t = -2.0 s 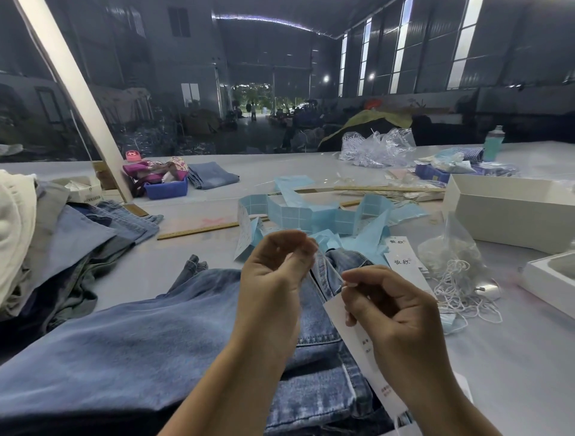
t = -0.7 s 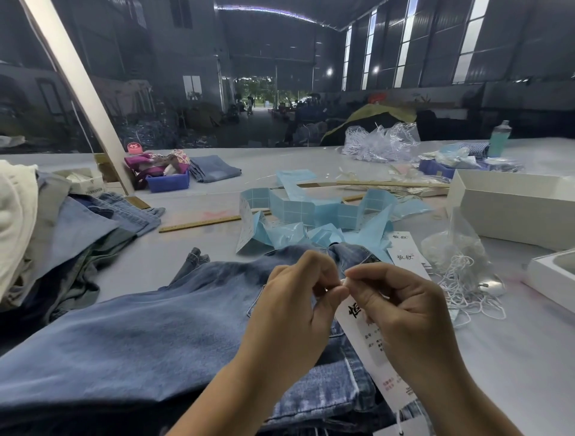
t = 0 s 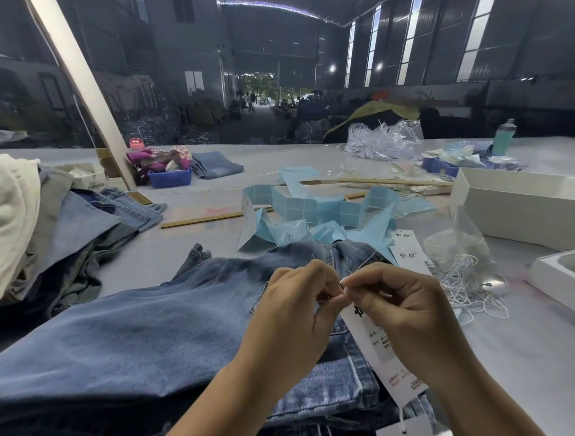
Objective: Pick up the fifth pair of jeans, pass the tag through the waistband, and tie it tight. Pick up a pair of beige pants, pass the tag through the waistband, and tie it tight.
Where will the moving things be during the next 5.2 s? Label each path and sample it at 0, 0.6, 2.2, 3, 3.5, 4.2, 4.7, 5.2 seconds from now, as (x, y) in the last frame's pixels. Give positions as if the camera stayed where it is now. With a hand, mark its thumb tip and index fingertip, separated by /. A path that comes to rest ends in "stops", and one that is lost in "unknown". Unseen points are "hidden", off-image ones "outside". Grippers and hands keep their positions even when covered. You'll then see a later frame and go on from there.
white hang tag with string: (384, 351) (389, 360) hidden hidden (454, 370) stops
beige pants: (16, 211) (16, 211) outside (98, 218) (219, 285) (215, 299) (220, 298) (196, 310)
left hand: (354, 300)/(335, 294) (375, 284)/(367, 270) outside unknown
right hand: (345, 291)/(340, 291) (375, 291)/(364, 283) (81, 239)/(88, 275) (210, 219)/(232, 151) (207, 342)/(243, 284) (349, 269)/(336, 244) (355, 318)/(332, 303) (328, 297)/(334, 266)

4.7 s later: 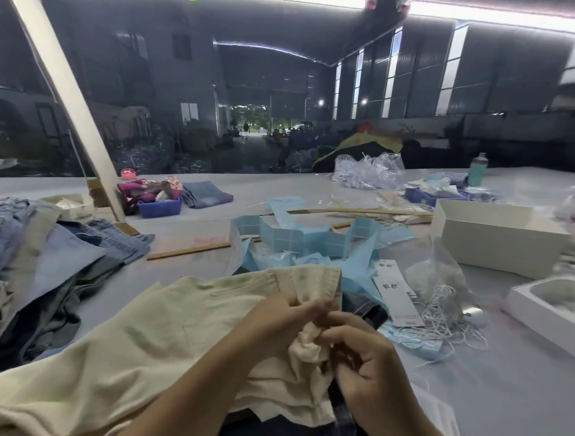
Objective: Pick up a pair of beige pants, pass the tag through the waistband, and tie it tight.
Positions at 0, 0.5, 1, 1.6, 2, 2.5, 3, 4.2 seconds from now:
beige pants: (193, 346) (173, 357) (162, 350) (161, 366) (176, 368) (174, 357) (160, 352) (158, 362)
left hand: (335, 300)/(320, 324) (262, 322)/(277, 330) (260, 345)/(276, 358) (231, 284)/(256, 291) (221, 299)/(239, 303) (291, 302)/(282, 311) (266, 325)/(270, 329) (267, 325)/(275, 319)
right hand: (332, 357)/(308, 342) (307, 334)/(313, 302) (264, 309)/(256, 281) (298, 335)/(280, 325) (315, 337)/(314, 342) (292, 302)/(280, 311) (288, 296)/(279, 303) (284, 314)/(266, 316)

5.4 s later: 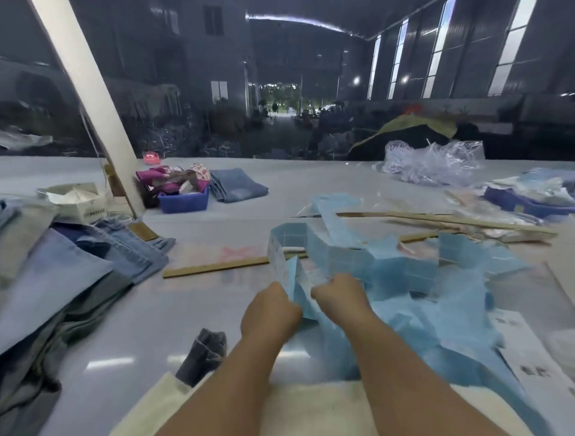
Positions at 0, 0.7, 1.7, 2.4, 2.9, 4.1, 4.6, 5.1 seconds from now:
long blue strip of sticker labels: (368, 270) (359, 267) (362, 272) (354, 270) (357, 269) stops
left hand: (290, 306)/(286, 301) (309, 303)/(312, 306) (278, 276)/(275, 260) (268, 295)/(261, 266) (320, 339)/(293, 311) (333, 316)/(338, 317) (329, 357)/(344, 350) (288, 314)/(297, 290)
right hand: (311, 292)/(316, 293) (307, 279)/(305, 284) (331, 283)/(321, 276) (326, 324)/(338, 304) (314, 351)/(314, 326) (339, 318)/(333, 318) (360, 316)/(358, 322) (370, 319)/(372, 321)

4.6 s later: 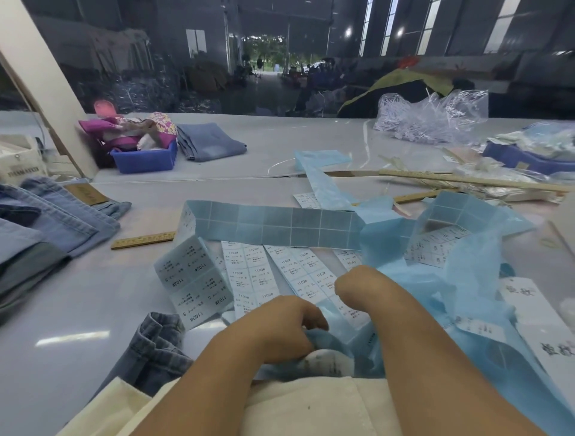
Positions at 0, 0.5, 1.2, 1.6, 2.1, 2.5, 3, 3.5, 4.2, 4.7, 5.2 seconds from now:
long blue strip of sticker labels: (350, 234) (350, 232) (355, 234) (353, 236) (356, 235) (358, 222) (358, 226) (364, 223) (374, 239) (401, 256) (401, 256)
small white size sticker: hidden hidden hidden hidden hidden hidden hidden hidden (348, 290) outside outside
left hand: (311, 341)/(330, 331) (261, 289)/(273, 260) (297, 289)/(311, 289) (288, 286)/(301, 294) (291, 283)/(299, 293) (376, 303)/(368, 268) (331, 265)/(320, 265) (332, 262)/(346, 251) (328, 224)/(331, 240) outside outside
right hand: (350, 289)/(348, 295) (361, 291)/(363, 293) (353, 297)/(358, 292) (362, 297)/(381, 290) (368, 298)/(397, 286) (363, 260)/(368, 260) (403, 318)/(384, 303) (408, 270)/(402, 262) (390, 298)/(378, 300) outside outside

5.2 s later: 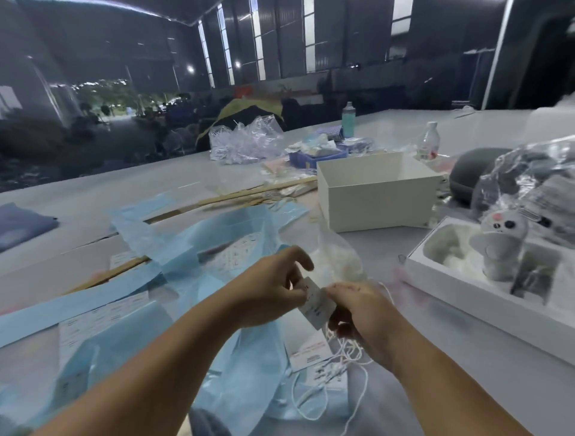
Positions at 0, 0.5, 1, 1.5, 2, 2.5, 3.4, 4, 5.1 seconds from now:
small white size sticker: (315, 303) (308, 303) (302, 318) (302, 323) (303, 329) (279, 298) (284, 302) (293, 295) outside
white printed hang tag: (304, 342) (304, 342) (306, 334) (306, 331) (304, 329) (281, 297) (284, 304) (292, 290) hidden
white tag string: hidden hidden hidden hidden hidden (345, 302) (336, 309) (324, 281) outside
left hand: (302, 291)/(314, 276) (272, 302)/(271, 303) (273, 311)/(274, 314) (280, 322)/(285, 326) (292, 319)/(291, 322) (270, 294)/(274, 291) (275, 295)/(272, 279) (279, 285)/(299, 285) outside
right hand: (322, 291)/(316, 306) (313, 298)/(310, 311) (311, 315)/(312, 335) (308, 320)/(311, 340) (309, 322)/(309, 337) (339, 296)/(340, 299) (354, 277)/(349, 280) (346, 203)/(339, 206) outside

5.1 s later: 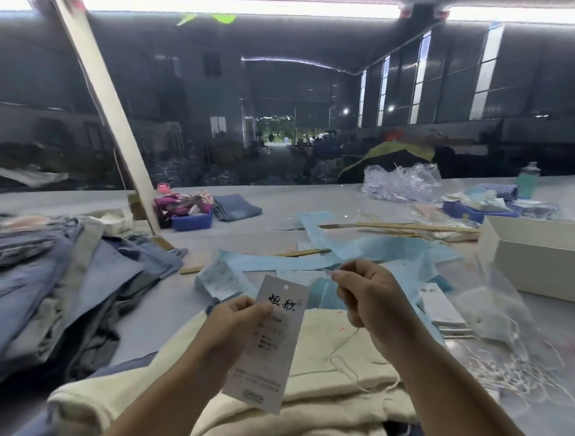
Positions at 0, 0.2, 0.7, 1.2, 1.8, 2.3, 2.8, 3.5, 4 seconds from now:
small white size sticker: (272, 334) (253, 345) (295, 386) (306, 429) outside outside outside (343, 402) (358, 387)
white printed hang tag: (268, 343) (251, 348) (292, 393) (304, 426) outside outside outside (342, 406) (361, 392)
white tag string: (346, 351) (350, 359) (352, 420) (324, 359) (402, 385) (398, 377) (409, 385) (423, 403) (431, 385)
left hand: (275, 308)/(269, 321) (260, 333)/(255, 324) (288, 372)/(310, 341) (299, 410)/(324, 374) (303, 427)/(331, 400) (307, 432)/(333, 416) (339, 420)/(336, 417) (319, 311)/(327, 319) (327, 290)/(338, 298)
right hand: (335, 275)/(332, 284) (354, 267)/(352, 275) (308, 329)/(309, 347) (327, 350)/(326, 362) (322, 365)/(321, 375) (326, 396)/(332, 405) (332, 409)/(332, 413) (420, 369)/(426, 381) (451, 361)/(455, 372)

